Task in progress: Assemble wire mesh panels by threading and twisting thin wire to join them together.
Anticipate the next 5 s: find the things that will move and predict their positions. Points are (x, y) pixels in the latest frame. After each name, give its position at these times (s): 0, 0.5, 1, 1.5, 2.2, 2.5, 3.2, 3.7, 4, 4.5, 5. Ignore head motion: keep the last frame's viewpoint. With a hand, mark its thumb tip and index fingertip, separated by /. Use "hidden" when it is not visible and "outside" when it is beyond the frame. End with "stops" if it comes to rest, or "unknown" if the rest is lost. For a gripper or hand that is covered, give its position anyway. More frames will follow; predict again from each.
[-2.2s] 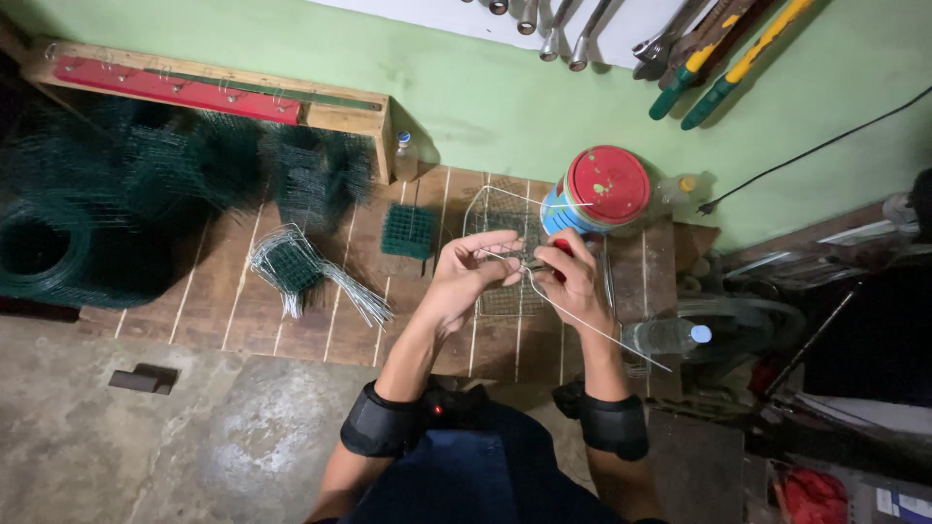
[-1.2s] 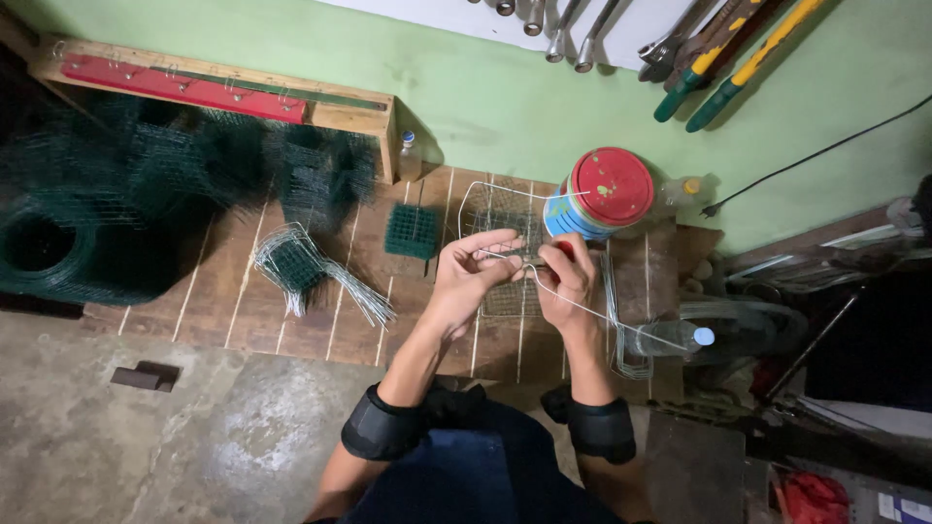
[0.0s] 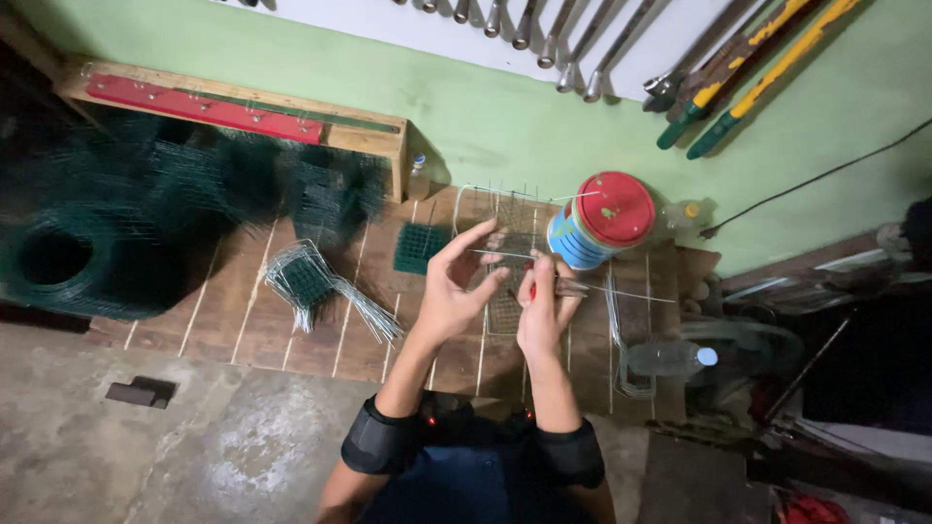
bent silver wire frame: (502, 255) (474, 244) (456, 243) (443, 226) (452, 232) (452, 233) (454, 229) (445, 246) (447, 252) (446, 245) (443, 232)
small wire mesh panel: (513, 226) (483, 211) (466, 212) (455, 194) (463, 203) (464, 205) (467, 216) (453, 211) (452, 213) (448, 211) (457, 219)
red-handled pliers: (545, 290) (513, 280) (488, 282) (473, 268) (453, 270) (454, 272) (454, 285) hidden hidden hidden (450, 284)
left hand: (506, 274)/(493, 220) (469, 258)/(461, 209) (453, 251)/(440, 211) (437, 236)/(430, 205) (440, 238)/(436, 209) (444, 238)/(440, 212) (438, 238)/(442, 220) (432, 247)/(431, 214) (431, 250)/(434, 220) (432, 250)/(435, 221) (426, 241)/(424, 226)
right hand: (544, 259)/(532, 263) (517, 250)/(503, 247) (494, 252)/(485, 257) (492, 254)/(477, 237) (460, 251)/(457, 238) (463, 250)/(452, 238) (469, 248)/(454, 280) (451, 249)/(460, 230) (447, 251)/(459, 234) (443, 252)/(456, 248) (455, 251)/(451, 275)

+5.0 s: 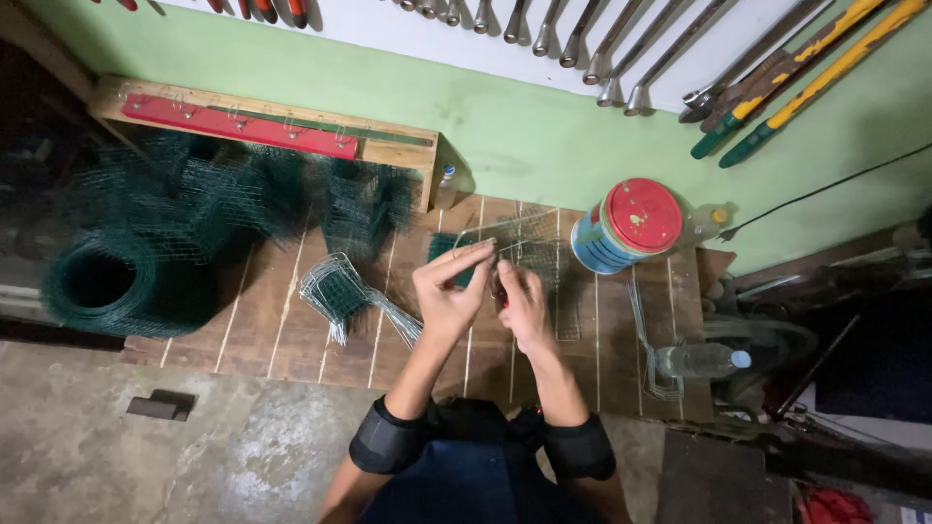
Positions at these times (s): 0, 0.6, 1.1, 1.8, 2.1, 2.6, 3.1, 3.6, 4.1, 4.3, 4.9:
bent silver wire frame: (498, 247) (504, 258) (504, 262) (505, 262) (515, 265) (534, 269) (557, 271) (576, 263) (582, 261) (580, 267) (574, 269)
small wire mesh panel: (513, 234) (511, 223) (510, 229) (516, 233) (524, 235) (547, 248) (567, 247) (581, 234) (583, 234) (580, 237) (577, 242)
red-handled pliers: (501, 297) hidden hidden (531, 287) (542, 299) (568, 301) (584, 305) (606, 296) (606, 295) (603, 297) (592, 301)
left hand: (487, 257)/(486, 242) (486, 258)/(484, 231) (487, 260)/(489, 232) (495, 266)/(491, 236) (506, 271)/(500, 239) (515, 284)/(515, 242) (536, 270)/(535, 245) (567, 276)/(560, 237) (577, 273)/(563, 232) (584, 283)/(575, 240) (578, 276)/(575, 261)
right hand: (507, 264)/(501, 288) (505, 268)/(504, 268) (499, 277)/(519, 259) (499, 295)/(517, 271) (544, 271)/(531, 275) (573, 273)/(557, 276) (589, 278)/(573, 282) (613, 270)/(602, 275) (610, 269)/(600, 272) (609, 270)/(600, 272) (597, 276)/(583, 277)

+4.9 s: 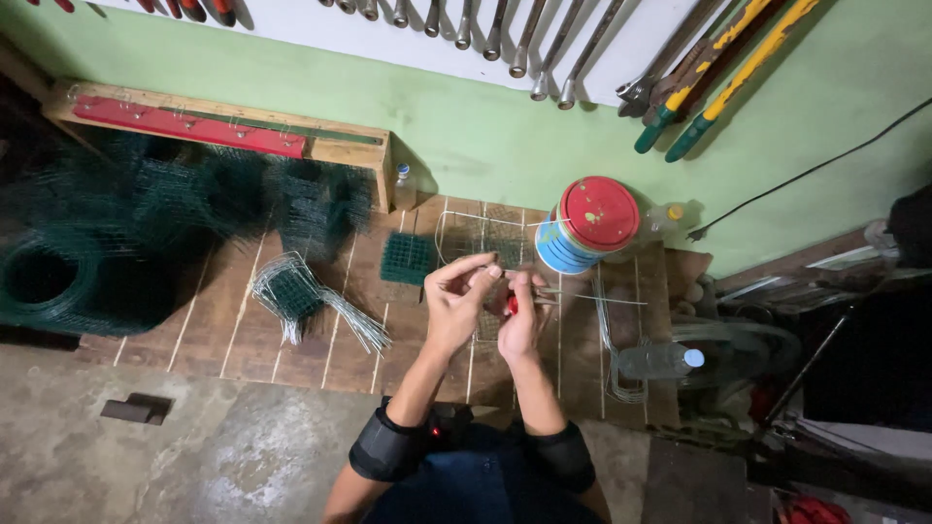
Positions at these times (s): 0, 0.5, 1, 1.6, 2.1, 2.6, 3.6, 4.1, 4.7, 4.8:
bent silver wire frame: (498, 269) (492, 277) (489, 276) (482, 298) (479, 305) (455, 281) (431, 290) (424, 288) (439, 285) (439, 291)
small wire mesh panel: (501, 242) (494, 252) (494, 246) (482, 269) (481, 269) (451, 251) (433, 247) (427, 246) (443, 250) (439, 254)
red-handled pliers: (521, 303) (517, 309) (512, 311) (522, 299) (527, 285) (502, 273) (476, 271) (460, 281) (482, 264) (481, 265)
left hand: (496, 275)/(494, 261) (495, 287)/(490, 254) (488, 277)/(482, 256) (456, 263)/(450, 237) (456, 268)/(448, 250) (423, 250)/(420, 234) (410, 258)/(401, 225) (399, 253)/(393, 217) (379, 250)/(369, 216) (386, 250)/(380, 218)
right hand: (525, 276)/(514, 278) (521, 280)/(511, 286) (511, 281)/(510, 293) (522, 272)/(520, 285) (509, 261)/(510, 263) (484, 255)/(481, 242) (454, 268)/(469, 233) (433, 286)/(465, 233) (464, 271)/(476, 234) (465, 269)/(468, 237)

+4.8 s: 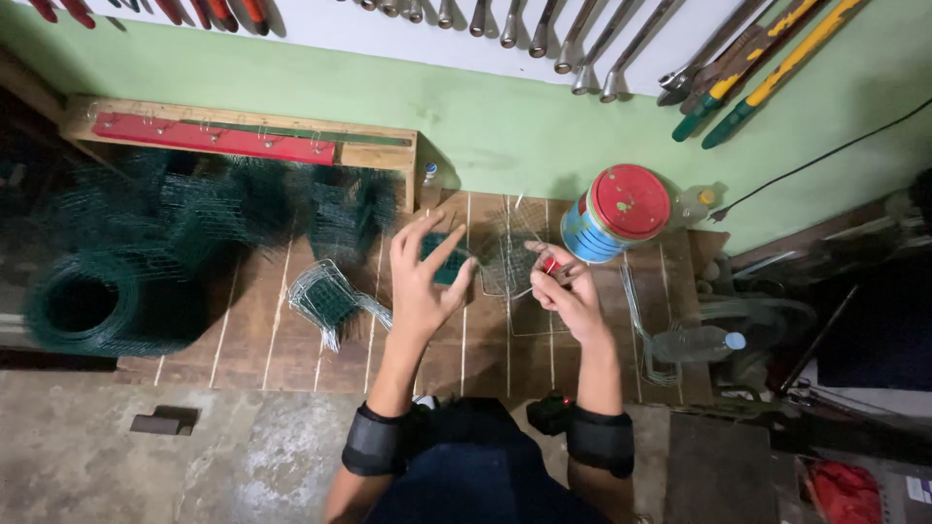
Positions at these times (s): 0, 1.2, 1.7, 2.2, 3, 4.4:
bent silver wire frame: (510, 295) (520, 245) (511, 246) (504, 234) (498, 233) (538, 281)
small wire mesh panel: (507, 259) (511, 245) (503, 259) (497, 252) (493, 250) (528, 257)
red-handled pliers: (550, 268) (549, 263) (556, 264) (550, 273) (539, 267) (582, 270)
left hand: (466, 262)/(463, 231) (497, 280)/(503, 275) (476, 270)/(478, 257) (463, 260)/(465, 237) (459, 255)/(463, 242) (505, 268)/(510, 237)
right hand: (535, 272)/(533, 240) (524, 260)/(538, 235) (535, 247)/(560, 210) (523, 274)/(529, 251) (516, 274)/(520, 257) (552, 267)/(551, 256)

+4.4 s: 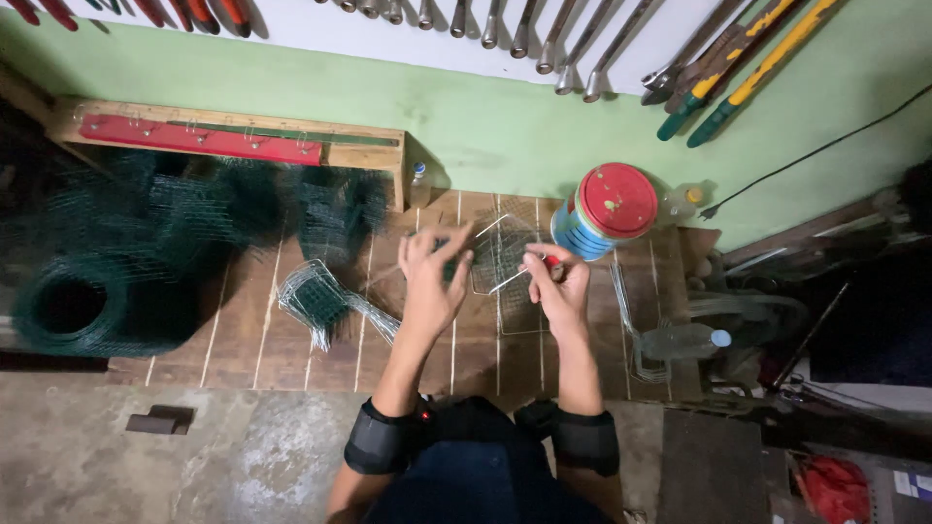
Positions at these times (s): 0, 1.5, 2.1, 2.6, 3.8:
bent silver wire frame: (510, 277) (547, 266) stops
small wire mesh panel: (499, 252) (543, 236) stops
red-handled pliers: (553, 265) (586, 290) (581, 290) (585, 284) (588, 281)
left hand: (472, 263)/(476, 231) (528, 272)/(517, 247) (520, 263)/(504, 246) (533, 273)/(489, 225) (531, 274)/(493, 230)
right hand: (524, 262)/(523, 251) (579, 260)/(589, 259) (571, 260)/(579, 266) (577, 257)/(584, 264) (570, 262)/(580, 267)

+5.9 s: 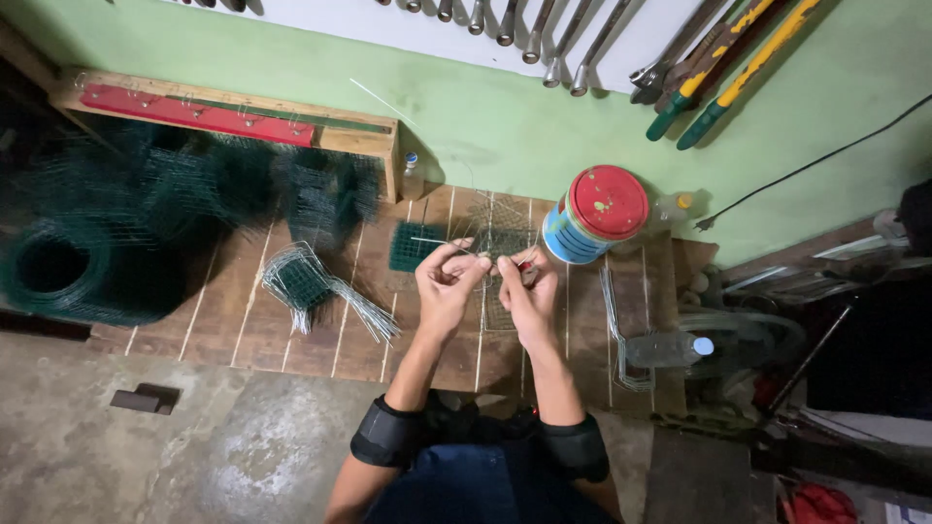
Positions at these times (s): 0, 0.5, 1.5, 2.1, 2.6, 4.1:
bent silver wire frame: (492, 258) (495, 258) (501, 265) (495, 259) (498, 260) (510, 250)
red-handled pliers: (529, 272) (532, 271) (532, 274) (525, 284) (526, 281) (547, 274)
left hand: (485, 267)/(473, 244) (485, 267)/(474, 237) (483, 266)/(469, 246) (483, 265)/(477, 253) (493, 267)/(484, 261) (496, 257)/(474, 222)
right hand: (504, 261)/(512, 268) (509, 259)/(517, 265) (508, 268)/(511, 265) (499, 274)/(498, 262) (509, 262)/(505, 265) (524, 258)/(522, 256)

